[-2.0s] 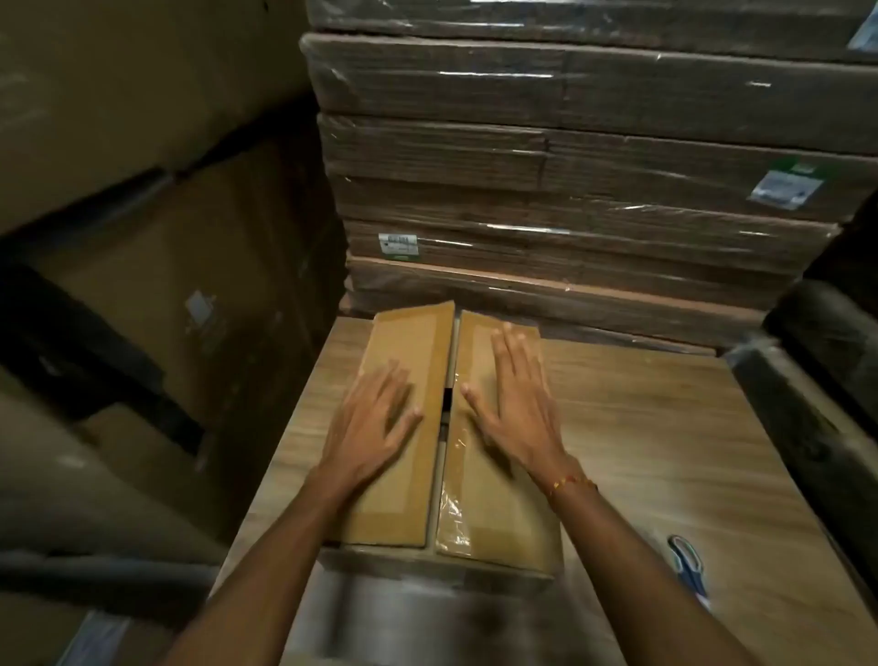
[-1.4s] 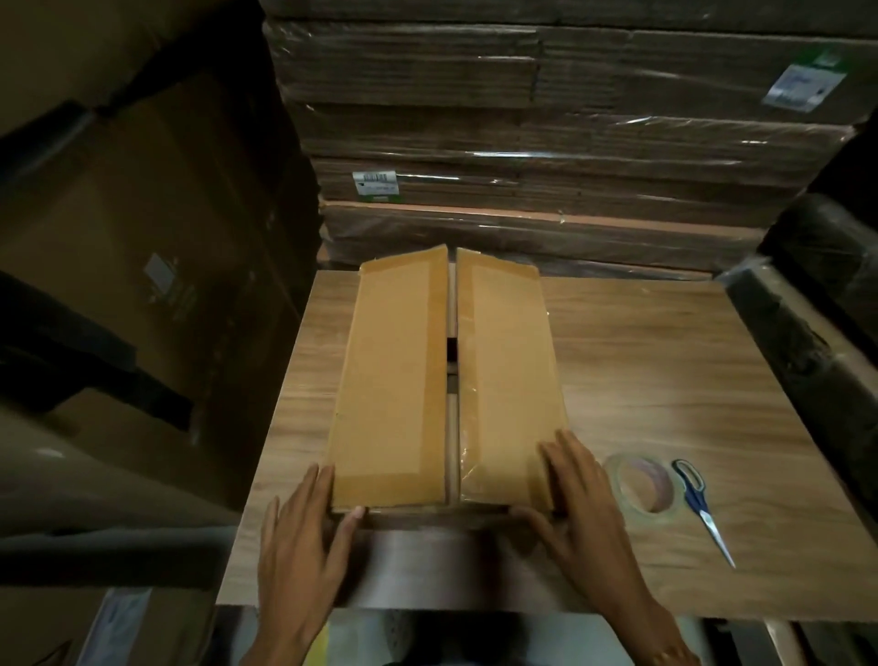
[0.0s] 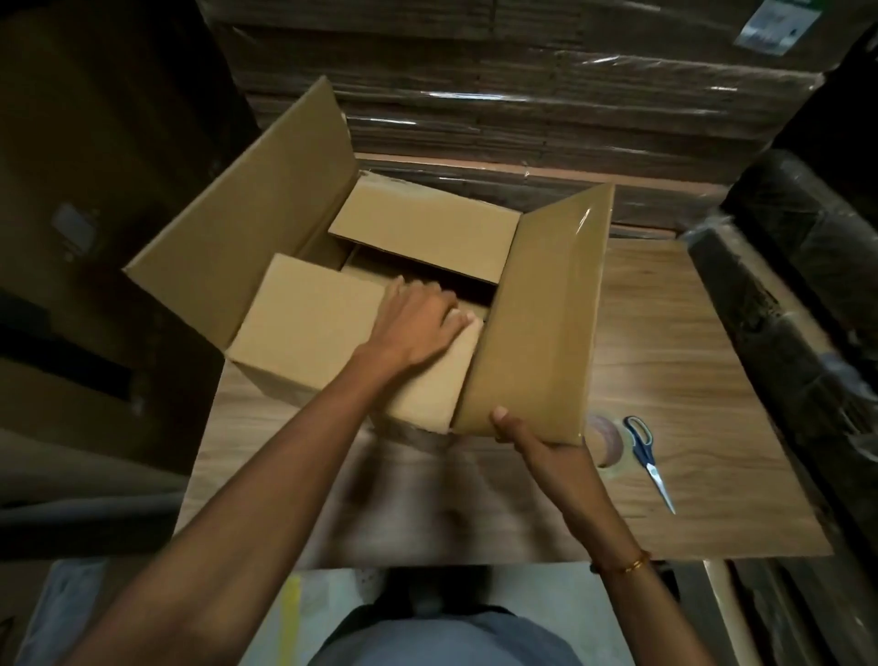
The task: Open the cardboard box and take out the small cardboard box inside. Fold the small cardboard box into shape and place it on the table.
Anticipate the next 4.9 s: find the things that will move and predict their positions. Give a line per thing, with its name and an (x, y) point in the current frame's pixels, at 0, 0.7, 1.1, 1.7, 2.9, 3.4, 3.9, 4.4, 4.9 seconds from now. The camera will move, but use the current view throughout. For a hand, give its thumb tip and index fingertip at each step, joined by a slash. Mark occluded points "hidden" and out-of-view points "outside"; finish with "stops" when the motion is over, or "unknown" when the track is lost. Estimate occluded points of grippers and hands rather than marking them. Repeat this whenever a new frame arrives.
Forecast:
brown cardboard box: (391, 295) (404, 328) (398, 346) (414, 372) (407, 379) (423, 390) (421, 390) (408, 371) (408, 350)
left hand: (472, 309)/(450, 313) (347, 521)/(323, 489) (448, 441)/(442, 403) (422, 449)/(440, 405) (417, 451)/(427, 430) (426, 493)/(446, 440) (434, 482)/(391, 436) (462, 439)/(429, 392) (458, 437)/(419, 397)

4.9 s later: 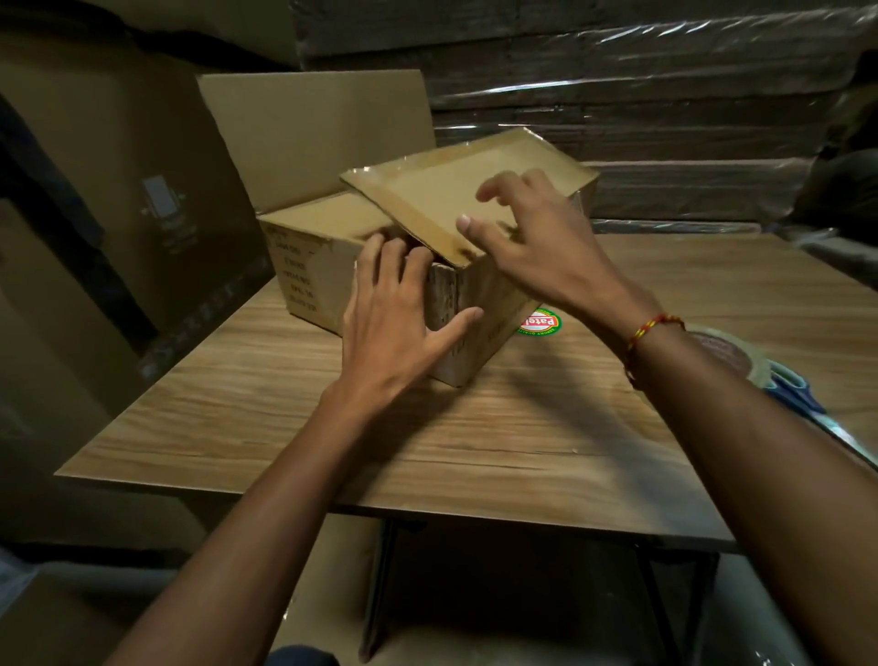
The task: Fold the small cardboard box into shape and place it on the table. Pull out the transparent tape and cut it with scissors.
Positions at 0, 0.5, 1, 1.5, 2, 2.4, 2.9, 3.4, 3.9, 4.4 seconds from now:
roll of transparent tape: (720, 364) (720, 364) (720, 364) (720, 364) (720, 364) (707, 372) (711, 374) (699, 400) (710, 423) (712, 426)
strip of transparent tape: hidden hidden hidden hidden hidden hidden hidden (571, 396) (573, 414) (572, 414)
left hand: (477, 308)/(428, 258) (477, 319)/(427, 264) (478, 309)/(412, 236) (474, 324)/(403, 255) (487, 338)/(451, 283) (661, 403)/(628, 375) (643, 377)/(638, 376) (532, 370)/(530, 385) (507, 386)/(506, 392) (508, 385)/(507, 391)
right hand: (459, 219)/(473, 199) (431, 258)/(433, 216) (477, 260)/(454, 217) (465, 289)/(456, 243) (647, 327)/(637, 320) (697, 370)/(691, 361) (687, 385)/(689, 377) (710, 443)/(718, 442) (707, 465)/(740, 458) (716, 468)/(735, 462)

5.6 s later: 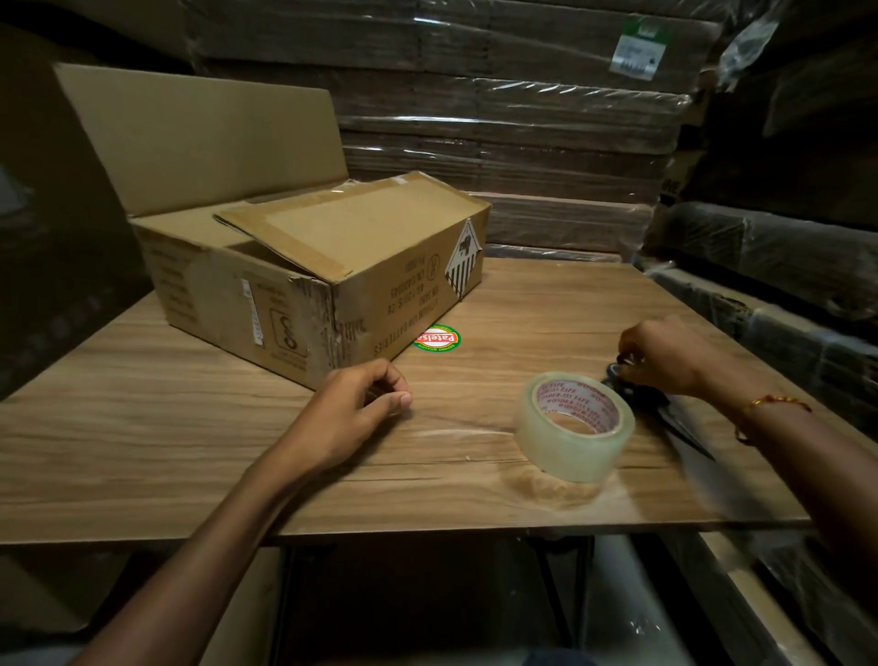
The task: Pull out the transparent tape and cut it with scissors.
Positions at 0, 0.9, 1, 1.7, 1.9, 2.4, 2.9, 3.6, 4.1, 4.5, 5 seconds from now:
blue-handled scissors: (652, 402) (631, 285) (589, 295) (512, 347) (513, 352) (512, 356) (511, 355) (514, 351) (626, 298) (676, 411) (666, 430)
strip of transparent tape: (464, 419) (464, 419) (464, 419) (461, 421) (460, 420) (458, 423) (455, 426) (437, 425) (401, 438) (413, 412) (413, 396)
left hand: (408, 398)/(407, 401) (408, 397)/(407, 400) (408, 398)/(407, 401) (408, 397)/(406, 399) (407, 397)/(407, 399) (407, 399)/(405, 400) (406, 401)/(405, 404) (389, 402)/(387, 405) (357, 402)/(355, 407) (368, 387)/(366, 391) (348, 385)/(343, 387)
right hand: (614, 371)/(623, 358) (624, 229)/(633, 178) (574, 257)/(584, 189) (504, 323)/(513, 255) (501, 330)/(512, 268) (494, 328)/(504, 283) (493, 315)/(508, 292) (498, 308)/(514, 286) (616, 241)/(651, 211) (633, 371)/(629, 352) (620, 396)/(614, 387)

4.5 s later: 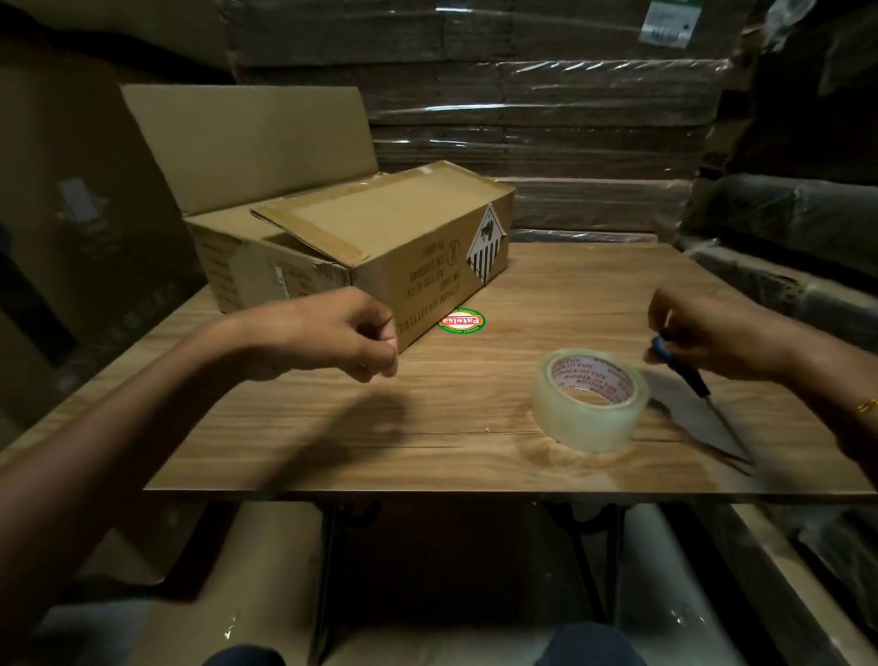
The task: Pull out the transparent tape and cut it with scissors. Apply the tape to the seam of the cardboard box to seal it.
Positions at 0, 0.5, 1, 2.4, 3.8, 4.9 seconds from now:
blue-handled scissors: (697, 384) (691, 406) (691, 395) stops
strip of transparent tape: (432, 384) (431, 369) (412, 390) (390, 323) (362, 319) (362, 317)
left hand: (390, 361)/(389, 365) (373, 359)/(367, 360) (351, 372)/(345, 372) (402, 364)/(395, 355) (370, 346)/(375, 354) (372, 344)/(374, 351)
right hand: (655, 347)/(651, 329) (644, 374)/(637, 365) (595, 314)/(590, 314) (363, 284)/(369, 284) (347, 279)/(351, 258) (342, 275)/(355, 264)

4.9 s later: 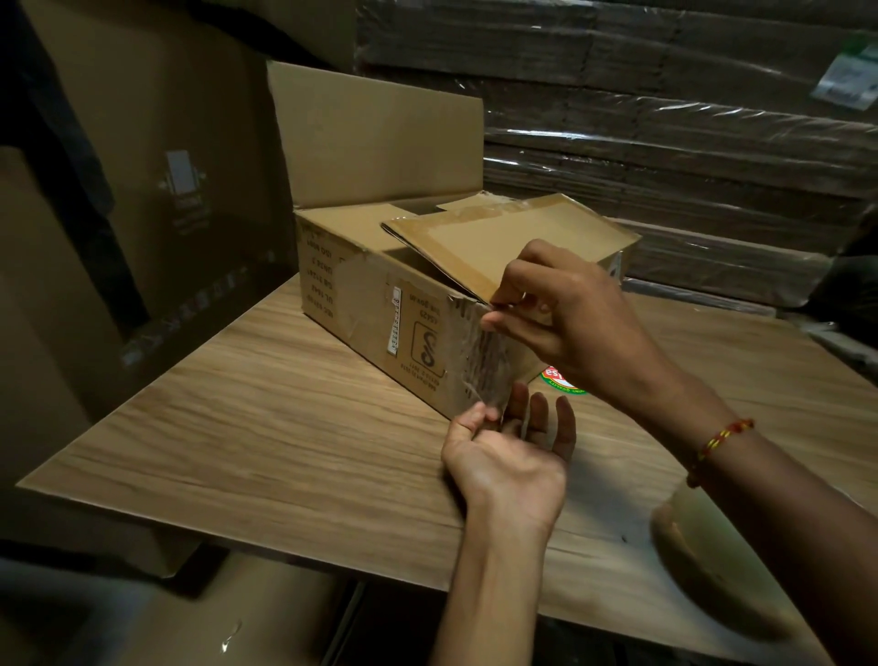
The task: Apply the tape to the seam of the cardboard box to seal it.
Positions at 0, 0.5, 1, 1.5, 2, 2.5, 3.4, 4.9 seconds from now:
brown cardboard box: (453, 291) (453, 291) (453, 291) (453, 291) (453, 291) (453, 291) (461, 283) (499, 327)
strip of transparent tape: (486, 364) (493, 363) (486, 362) (486, 358) (484, 359) (486, 361) (353, 428) (353, 428)
left hand: (492, 398)/(498, 410) (492, 396)/(503, 394) (477, 394)/(509, 377) (480, 409)/(510, 381) (458, 407)/(426, 375) (478, 388)/(459, 410) (501, 405)/(401, 313) (402, 497)/(343, 383)
right hand: (483, 317)/(499, 306) (470, 351)/(497, 299) (470, 351)/(498, 300) (469, 351)/(499, 298) (467, 366)/(502, 297) (467, 367)/(502, 297) (606, 238)/(602, 241) (689, 300)/(725, 300)

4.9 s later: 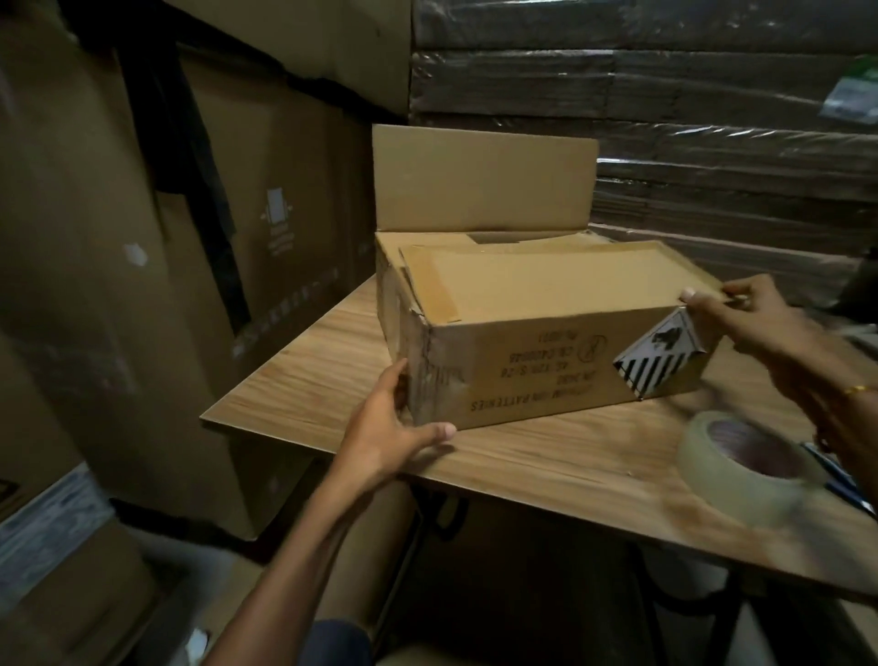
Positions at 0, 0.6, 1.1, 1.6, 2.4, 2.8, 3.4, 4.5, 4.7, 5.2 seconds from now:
brown cardboard box: (528, 316) (560, 334) (573, 331) (551, 324) stops
strip of transparent tape: (428, 373) (428, 373) (428, 373) (413, 365) stops
left hand: (456, 430)/(411, 354) (444, 411)/(408, 350) (416, 401)/(401, 355) (407, 402)/(404, 370) (415, 402)/(403, 370) (410, 408)/(400, 389) (420, 387)/(397, 380) (422, 395)/(390, 354) (423, 394)/(390, 354) (415, 402)/(390, 356)
right hand: (682, 290)/(720, 291) (719, 318)/(770, 322) (512, 336)/(526, 293) (398, 347)/(423, 310) (404, 322)/(425, 312) (407, 321)/(422, 311) (410, 331)/(425, 308) (400, 329)/(426, 306) (411, 302)/(430, 305) (407, 385)/(439, 310)

